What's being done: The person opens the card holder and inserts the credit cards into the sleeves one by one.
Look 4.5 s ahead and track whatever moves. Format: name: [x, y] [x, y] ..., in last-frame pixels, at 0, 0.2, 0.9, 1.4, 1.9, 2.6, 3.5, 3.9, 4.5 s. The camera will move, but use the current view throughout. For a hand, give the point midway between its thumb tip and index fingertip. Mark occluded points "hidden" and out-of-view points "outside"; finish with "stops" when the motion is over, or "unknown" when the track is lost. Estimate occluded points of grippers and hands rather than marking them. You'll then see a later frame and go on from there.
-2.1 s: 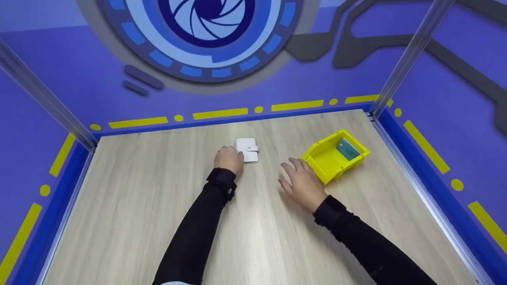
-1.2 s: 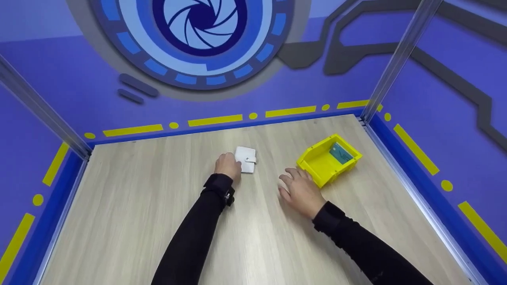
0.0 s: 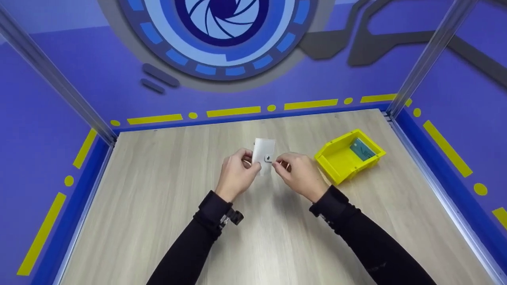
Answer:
white card holder: [264, 154] [262, 160] [267, 168] [267, 170] [266, 173] [264, 176] [267, 182] [269, 184] [270, 185]
left hand: [259, 163] [259, 170] [269, 181] [268, 180] [261, 181] [260, 182] [263, 180] stops
right hand: [277, 168] [273, 171] [277, 177] [279, 176] [286, 173] [279, 175] [277, 183] stops

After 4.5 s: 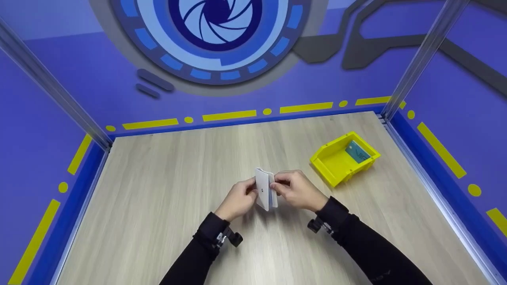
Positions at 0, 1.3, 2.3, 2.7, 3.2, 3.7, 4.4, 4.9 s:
left hand: [262, 186] [252, 188] [249, 198] [249, 198] [250, 196] stops
right hand: [273, 190] [288, 183] [291, 190] [290, 188] [282, 181] [281, 184] [283, 185] [274, 181]

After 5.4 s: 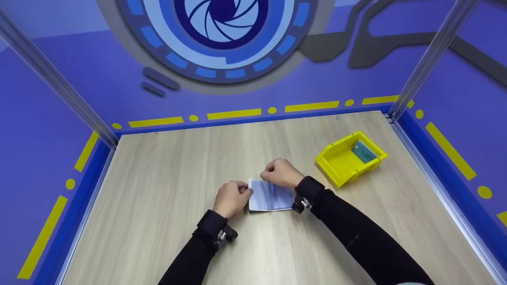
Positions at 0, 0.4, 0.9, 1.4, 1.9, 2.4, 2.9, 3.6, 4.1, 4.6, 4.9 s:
teal credit card: [364, 152] [364, 152] [364, 152] [364, 152] [364, 152] [363, 152] [362, 151] [364, 151] [365, 148] [364, 141] [335, 141]
right hand: [268, 181] [262, 184] [264, 185] [273, 187] [288, 173] [330, 147] [369, 149] [374, 150] [376, 148] [372, 142] [345, 142]

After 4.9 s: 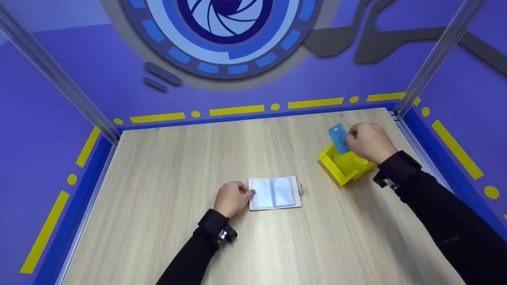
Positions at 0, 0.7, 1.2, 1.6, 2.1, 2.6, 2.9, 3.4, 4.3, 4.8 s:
teal credit card: [340, 139] [289, 172] [282, 186] [279, 189] [279, 190] [276, 190] [274, 190] [269, 191] [263, 192] [263, 192]
right hand: [349, 140] [298, 172] [290, 186] [289, 191] [288, 191] [287, 191] [287, 191] [283, 193] [276, 195] [276, 189]

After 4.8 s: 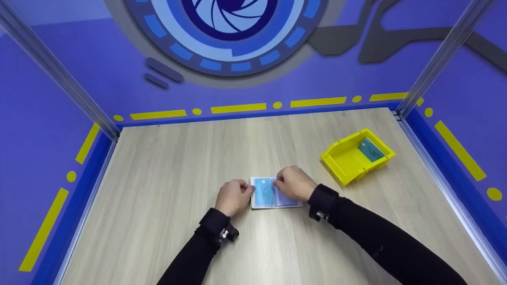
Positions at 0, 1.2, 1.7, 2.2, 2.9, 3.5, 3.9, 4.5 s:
right hand: [278, 188] [291, 182] [289, 179] [290, 179] [282, 177] [270, 181] [267, 183] [287, 165]

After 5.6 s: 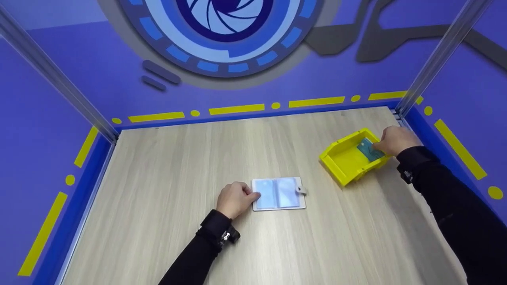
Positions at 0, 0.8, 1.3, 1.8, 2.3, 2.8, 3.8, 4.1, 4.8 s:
teal credit card: [370, 150] [370, 148] [373, 146] [356, 137] [310, 149] [288, 177] [283, 188] [281, 189] [279, 190]
right hand: [380, 150] [385, 153] [389, 146] [364, 141] [320, 153] [298, 180] [295, 192] stops

